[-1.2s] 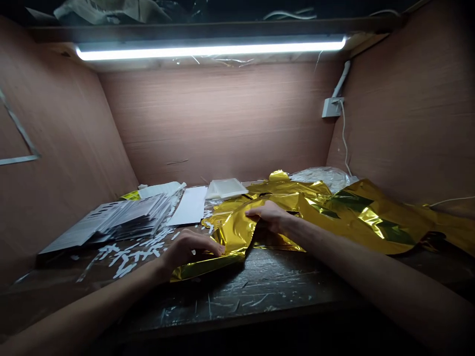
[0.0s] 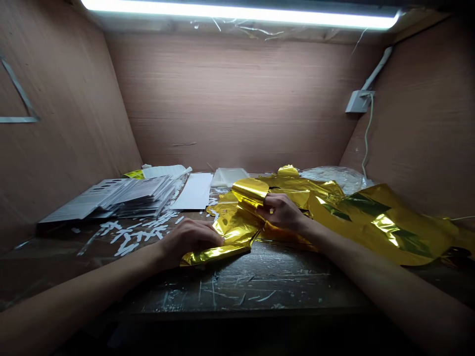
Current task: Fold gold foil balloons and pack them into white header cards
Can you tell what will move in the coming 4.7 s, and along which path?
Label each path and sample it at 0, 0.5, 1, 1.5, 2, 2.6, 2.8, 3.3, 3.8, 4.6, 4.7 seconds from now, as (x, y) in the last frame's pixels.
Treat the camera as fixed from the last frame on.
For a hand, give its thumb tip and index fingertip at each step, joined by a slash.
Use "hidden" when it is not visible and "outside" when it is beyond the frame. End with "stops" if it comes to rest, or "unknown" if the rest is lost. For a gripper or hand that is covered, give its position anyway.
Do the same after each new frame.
gold foil balloon: (234, 227) (228, 234) (230, 238) (229, 239) (238, 227) (244, 232) (243, 232) (247, 234) (250, 234) stops
left hand: (216, 245)/(225, 248) (213, 242)/(221, 247) (215, 245)/(219, 249) (213, 249)/(226, 244) (243, 217)/(225, 225) (243, 217)/(237, 216) (243, 218)/(240, 207) (243, 226)/(247, 230) (240, 234)/(249, 233) (240, 238)/(251, 230) (241, 238)/(251, 230)
right hand: (257, 210)/(259, 214) (253, 223)/(243, 228) (259, 223)/(245, 231) (253, 219)/(243, 221) (249, 221)/(242, 218) stops

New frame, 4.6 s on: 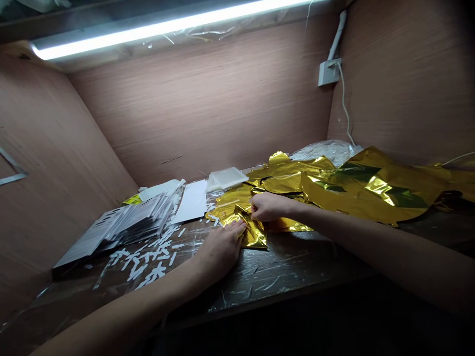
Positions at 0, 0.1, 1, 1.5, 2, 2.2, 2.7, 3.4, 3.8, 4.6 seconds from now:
gold foil balloon: (250, 230) (251, 230) (238, 233) (246, 237) (245, 238) (244, 235) (241, 233) (233, 228) (232, 218) (235, 217)
left hand: (241, 237)/(251, 226) (241, 236)/(250, 226) (231, 232)/(233, 225) (227, 236)/(235, 244) (234, 254)/(241, 239) (237, 261)/(241, 237) (239, 274)/(238, 236) (200, 227)/(204, 220) (178, 207)/(179, 212) (188, 191)/(193, 198)
right hand: (256, 219)/(258, 220) (255, 216)/(254, 217) (240, 225)/(232, 221) (256, 233)/(258, 238) (270, 239)/(252, 248) (241, 230)/(230, 215) (235, 227)/(235, 221) (245, 224)/(230, 227) (249, 213)/(234, 214) (248, 210)/(236, 208)

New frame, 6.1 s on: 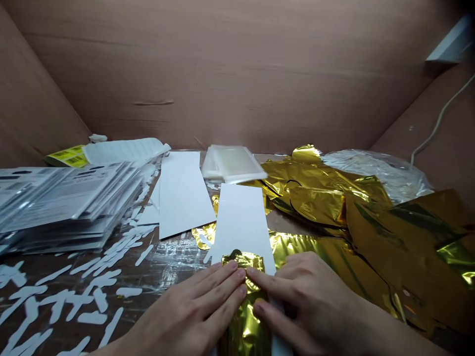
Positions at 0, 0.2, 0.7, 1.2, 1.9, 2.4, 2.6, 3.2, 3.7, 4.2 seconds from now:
gold foil balloon: (245, 307) (248, 300) (247, 308) (249, 315) (245, 330) (246, 342) (248, 345) (245, 341) (250, 332) (246, 337)
left hand: outside/(257, 295) outside/(252, 290) (224, 355)/(249, 280) outside/(255, 296) outside/(259, 297) outside/(260, 301) outside/(259, 303) outside/(246, 304) outside outside
right hand: (262, 305)/(247, 281) (260, 304)/(252, 255) (261, 311)/(253, 271) (258, 311)/(259, 295) (263, 305)/(253, 312) (254, 296)/(242, 266) (257, 295)/(247, 281) (256, 289)/(250, 299) (251, 304)/(248, 311) (249, 300)/(246, 305)

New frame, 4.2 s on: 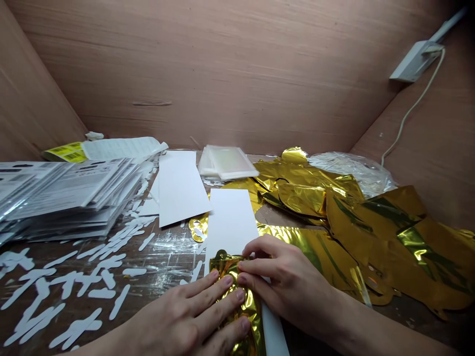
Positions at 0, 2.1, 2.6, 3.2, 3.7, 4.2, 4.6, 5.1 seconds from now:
white header card with printed back: (234, 252) (243, 283) (227, 285) (229, 279) (232, 280) (231, 280) (232, 278) (236, 229)
left hand: outside/(251, 321) outside outside outside outside (209, 337)/(196, 332) (236, 288)/(233, 251) (222, 229)/(221, 224)
right hand: (242, 274)/(239, 279) (270, 256)/(259, 268) (249, 286)/(236, 245) (251, 288)/(238, 245) (250, 283)/(239, 245) (250, 286)/(239, 247) (256, 292)/(246, 243) (266, 275)/(247, 246)

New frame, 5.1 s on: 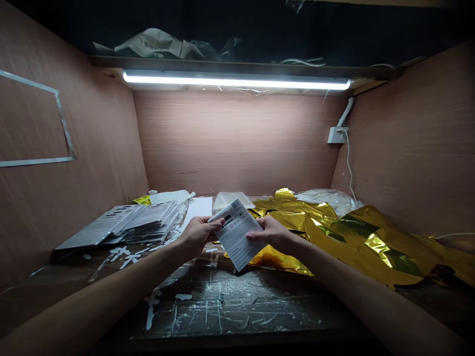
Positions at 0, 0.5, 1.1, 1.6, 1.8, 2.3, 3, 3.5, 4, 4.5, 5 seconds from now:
white header card with printed back: (238, 234) (241, 223) (237, 225) (240, 228) (242, 223) (246, 208) (247, 204) (244, 208) (240, 211) (240, 210) (236, 216)
left hand: (227, 220)/(228, 223) (224, 215)/(226, 220) (219, 225)/(218, 227) (213, 223)/(222, 233) (211, 220)/(223, 225) (221, 218)/(217, 224) (223, 226)/(224, 209) (228, 230)/(237, 217) (227, 234)/(230, 235) (227, 236)/(235, 233) (233, 245)/(243, 242)
right hand: (248, 240)/(243, 236) (255, 213)/(251, 214) (251, 227)/(258, 236) (256, 226)/(258, 234) (258, 222)/(261, 231) (261, 212)/(262, 223) (259, 212)/(261, 221) (259, 217)/(257, 227) (257, 218)/(258, 229) (256, 217)/(256, 228) (252, 221)/(251, 231)

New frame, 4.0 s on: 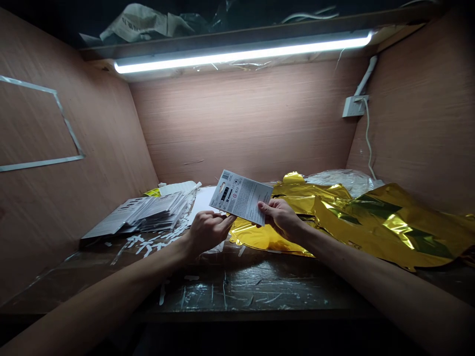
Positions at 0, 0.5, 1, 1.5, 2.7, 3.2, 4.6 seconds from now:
left hand: (229, 220)/(233, 221) (229, 222)/(237, 219) (235, 230)/(245, 227) (236, 228)/(242, 229) (237, 227)/(246, 225) (235, 225)/(234, 217) (234, 221)/(231, 208)

